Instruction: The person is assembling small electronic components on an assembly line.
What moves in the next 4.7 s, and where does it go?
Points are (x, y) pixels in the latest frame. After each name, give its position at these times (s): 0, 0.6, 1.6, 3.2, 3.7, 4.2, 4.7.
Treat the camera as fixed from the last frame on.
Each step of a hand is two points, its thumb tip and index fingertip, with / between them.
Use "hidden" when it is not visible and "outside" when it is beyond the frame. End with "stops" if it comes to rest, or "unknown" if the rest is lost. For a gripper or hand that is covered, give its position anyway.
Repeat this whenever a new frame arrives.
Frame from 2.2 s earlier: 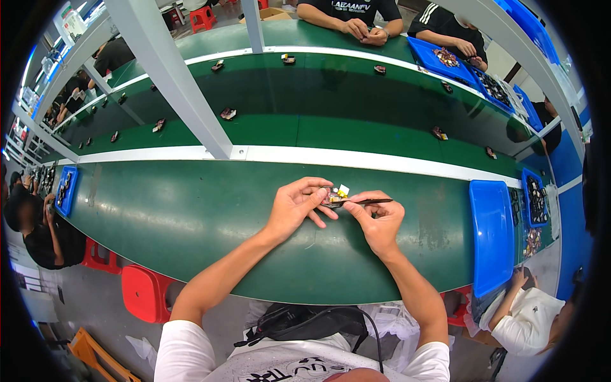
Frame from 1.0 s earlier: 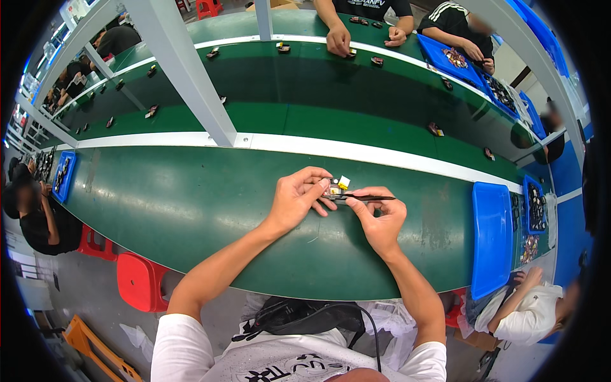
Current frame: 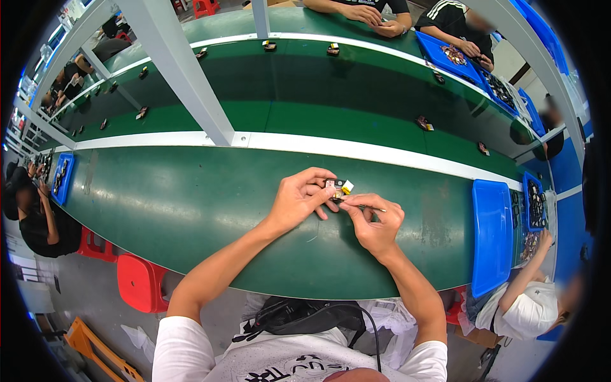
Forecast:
black tweezers: (364, 206) (353, 213) (345, 192) (363, 190) (362, 189) (365, 189) (367, 192)
small black electronic module with yellow-taped battery: (337, 190) (335, 191) (332, 174) (278, 102) stops
left hand: (330, 187)/(335, 178) (327, 187)/(329, 180) (316, 165)/(318, 158) outside outside outside/(450, 351) (402, 173)/(406, 80)
right hand: (346, 203)/(350, 201) (340, 207)/(343, 206) (336, 192)/(342, 189) (353, 191)/(360, 188) stops

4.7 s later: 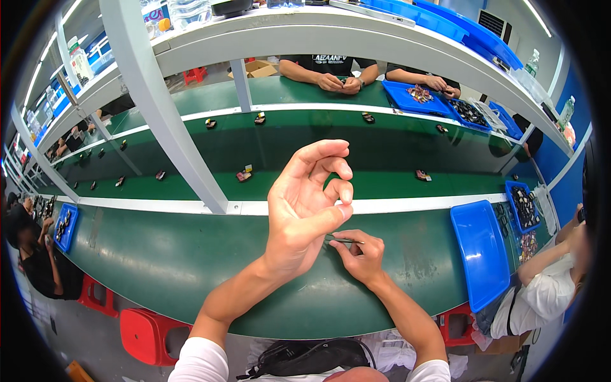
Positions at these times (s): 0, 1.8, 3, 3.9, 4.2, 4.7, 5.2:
small black electronic module with yellow-taped battery: (356, 169) (356, 169) (356, 169) (356, 169) (356, 169) (284, 168) (308, 189)
left hand: (346, 217)/(342, 144) (251, 359)/(333, 371) (319, 209)/(320, 152) (294, 142)/(293, 141) (283, 160)/(281, 156) (280, 164)/(279, 160) (300, 185)/(299, 185)

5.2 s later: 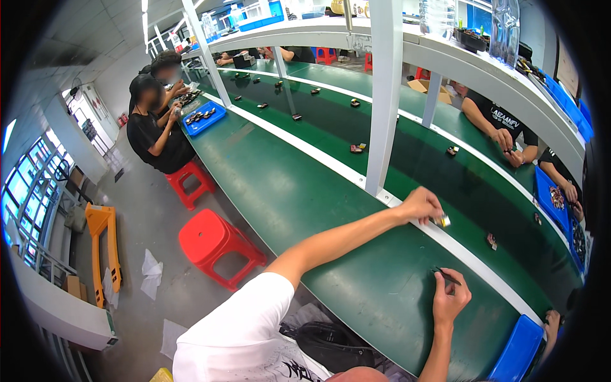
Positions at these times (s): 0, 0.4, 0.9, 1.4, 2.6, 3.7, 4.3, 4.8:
black tweezers: (447, 277) (446, 280) (459, 286) stops
small black electronic module with yellow-taped battery: (442, 221) (441, 265) (437, 269) (441, 272) (444, 273) (446, 270) stops
left hand: (440, 213)/(438, 213) (440, 258)/(437, 257) (433, 265)/(436, 264) (436, 263)/(438, 266) (435, 268)/(438, 266) (437, 268)/(443, 267) stops

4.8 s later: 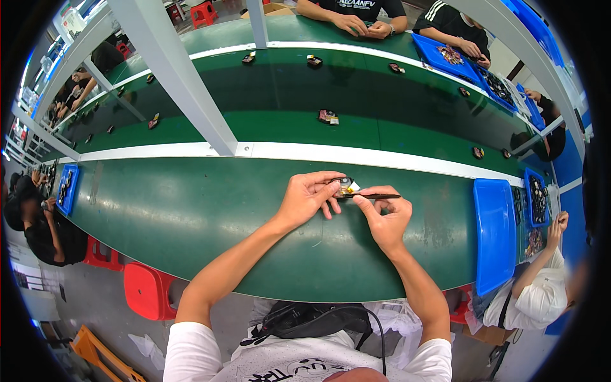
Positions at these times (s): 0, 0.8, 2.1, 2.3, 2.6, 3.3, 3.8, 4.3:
black tweezers: (375, 197) (366, 207) (388, 190) (379, 189) (384, 189) (404, 188) (403, 194) (406, 195)
small black electronic module with yellow-taped battery: (346, 187) (347, 192) (373, 127) stops
small black electronic module with yellow-taped battery: (328, 117) (328, 117) (328, 117) (328, 117) (315, 124) (396, 198) (402, 192) (410, 194)
left hand: (337, 184)/(344, 176) (341, 188)/(344, 184) (359, 116)/(347, 111) (293, 100)/(287, 98) (296, 109)/(288, 107) (355, 181)/(353, 178) (364, 186)/(364, 180) (370, 188)/(370, 183)
right hand: (357, 196)/(362, 193) (352, 205)/(357, 204) (378, 188)/(385, 185) (369, 188)/(374, 183) (373, 188)/(380, 186) (394, 190)/(397, 183) (391, 195)/(395, 192) (393, 197)/(397, 193)

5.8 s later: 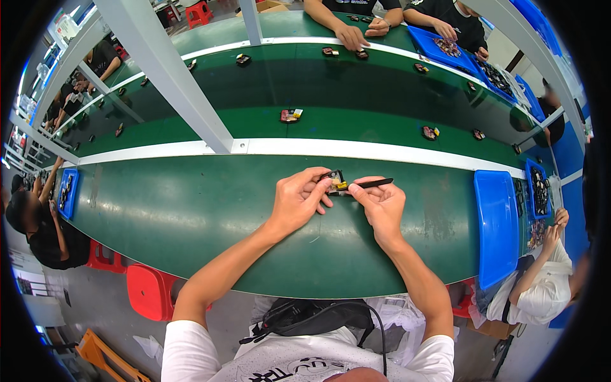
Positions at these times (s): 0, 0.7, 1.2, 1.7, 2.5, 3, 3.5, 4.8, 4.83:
black tweezers: (368, 184) (377, 185) (382, 188) (384, 197) (393, 196) (397, 199) (400, 210) (416, 195) (415, 195)
small black electronic module with yellow-taped battery: (336, 183) (348, 184) (355, 190) (362, 191) (374, 192) (384, 194) (391, 194) hidden hidden
left hand: (328, 182)/(330, 172) (336, 182)/(339, 173) (342, 182)/(347, 179) (347, 181)/(354, 180) (356, 181)/(363, 181) (364, 182)/(369, 182) (370, 182)/(375, 182) (354, 101)/(344, 95) (361, 103)/(353, 97)
right hand: (353, 188)/(357, 182) (360, 188)/(362, 184) (364, 191)/(368, 186) (365, 197)/(371, 193) (376, 197)/(382, 193) (380, 201)/(386, 195) (386, 206)/(390, 207) (406, 194)/(414, 192) (404, 195)/(412, 192)

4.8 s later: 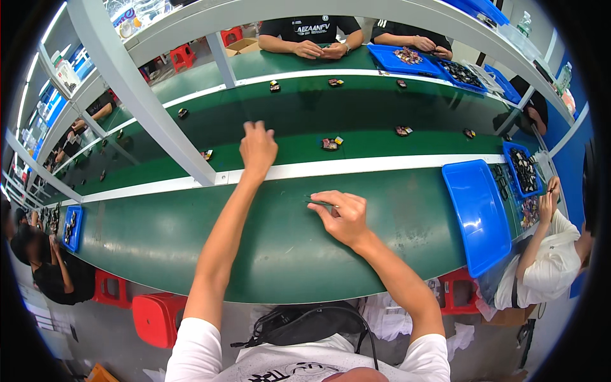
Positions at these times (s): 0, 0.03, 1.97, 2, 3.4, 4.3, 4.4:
black tweezers: (323, 203) (321, 203) (335, 196) (335, 196) (334, 195) (330, 202) (329, 202)
small black electronic module with yellow-taped battery: (331, 143) (331, 143) (303, 199) stops
left hand: (272, 130)/(264, 127) (277, 130)/(271, 127) (298, 200)/(299, 192) (298, 200)/(298, 192) stops

